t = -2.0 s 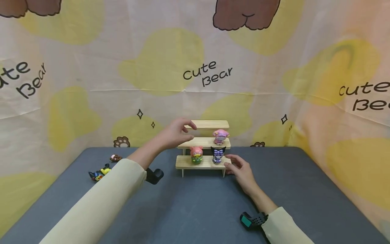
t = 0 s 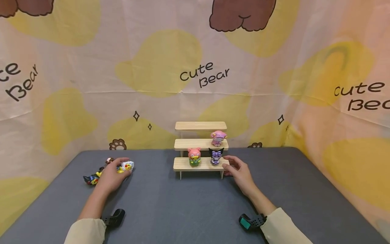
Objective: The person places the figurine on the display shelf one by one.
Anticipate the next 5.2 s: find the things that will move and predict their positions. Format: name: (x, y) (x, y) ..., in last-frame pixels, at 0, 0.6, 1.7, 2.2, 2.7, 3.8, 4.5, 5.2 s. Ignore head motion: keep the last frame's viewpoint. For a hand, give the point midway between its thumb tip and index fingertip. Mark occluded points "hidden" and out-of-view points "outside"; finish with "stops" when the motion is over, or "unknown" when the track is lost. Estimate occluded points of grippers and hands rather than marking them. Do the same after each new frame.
yellow figurine with white hood: (125, 167) (126, 167) (141, 156) (157, 145) (172, 138) (192, 134) (196, 136) (195, 138)
left hand: (126, 166) (127, 164) (140, 154) (156, 143) (174, 137) (193, 133) (198, 135) (192, 133)

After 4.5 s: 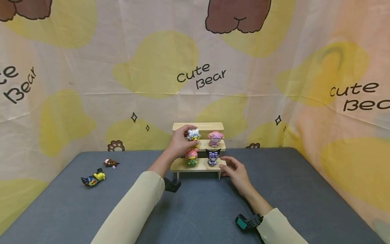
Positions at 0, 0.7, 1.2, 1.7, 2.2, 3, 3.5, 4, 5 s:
small brown figurine: (111, 163) (111, 163) (111, 163) hidden hidden (112, 162) (118, 162) (119, 162) (126, 163)
left hand: (195, 135) (189, 134) (156, 130) (124, 139) (114, 149) (110, 159) (109, 163) (113, 164) (125, 164)

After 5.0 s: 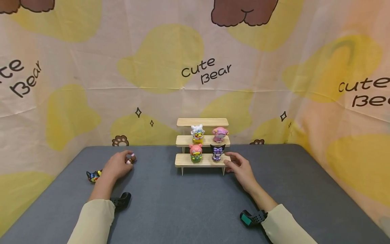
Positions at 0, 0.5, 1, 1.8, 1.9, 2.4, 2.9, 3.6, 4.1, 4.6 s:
small brown figurine: (131, 159) (134, 159) (137, 154) (141, 145) (143, 145) (152, 140) (163, 132) (185, 113) (203, 110) (214, 108)
left hand: (130, 160) (135, 162) (139, 153) (143, 142) (145, 142) (153, 138) (162, 129) (185, 112) (202, 109) (213, 108)

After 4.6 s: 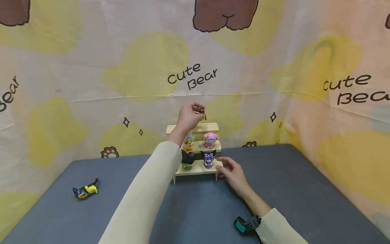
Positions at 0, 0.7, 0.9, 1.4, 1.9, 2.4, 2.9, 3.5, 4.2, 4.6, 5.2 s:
small brown figurine: (202, 113) (206, 121) stops
left hand: (201, 112) (206, 121) (207, 121) (204, 119) (177, 122) (151, 141) (131, 163) (120, 169) (93, 182) (88, 186) (91, 185)

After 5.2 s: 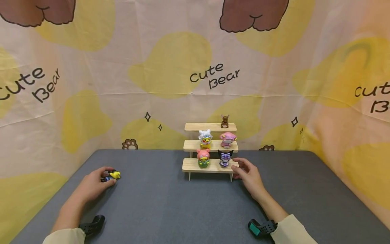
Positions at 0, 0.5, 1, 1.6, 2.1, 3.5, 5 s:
yellow figurine with black hood: (111, 176) (114, 169) (122, 169) (133, 171) (133, 170) (136, 168) (138, 173)
left hand: (112, 175) (111, 168) (123, 165) (135, 170) (133, 166) (134, 166) (141, 170)

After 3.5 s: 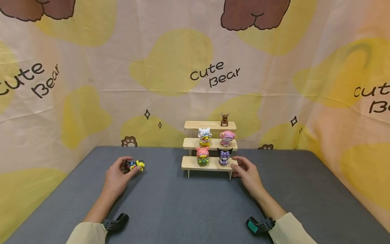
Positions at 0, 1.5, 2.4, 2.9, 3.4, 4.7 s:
yellow figurine with black hood: (135, 165) (138, 170) (149, 155) (166, 137) (181, 119) (207, 118)
left hand: (133, 163) (140, 167) (149, 151) (165, 134) (181, 117) (208, 117)

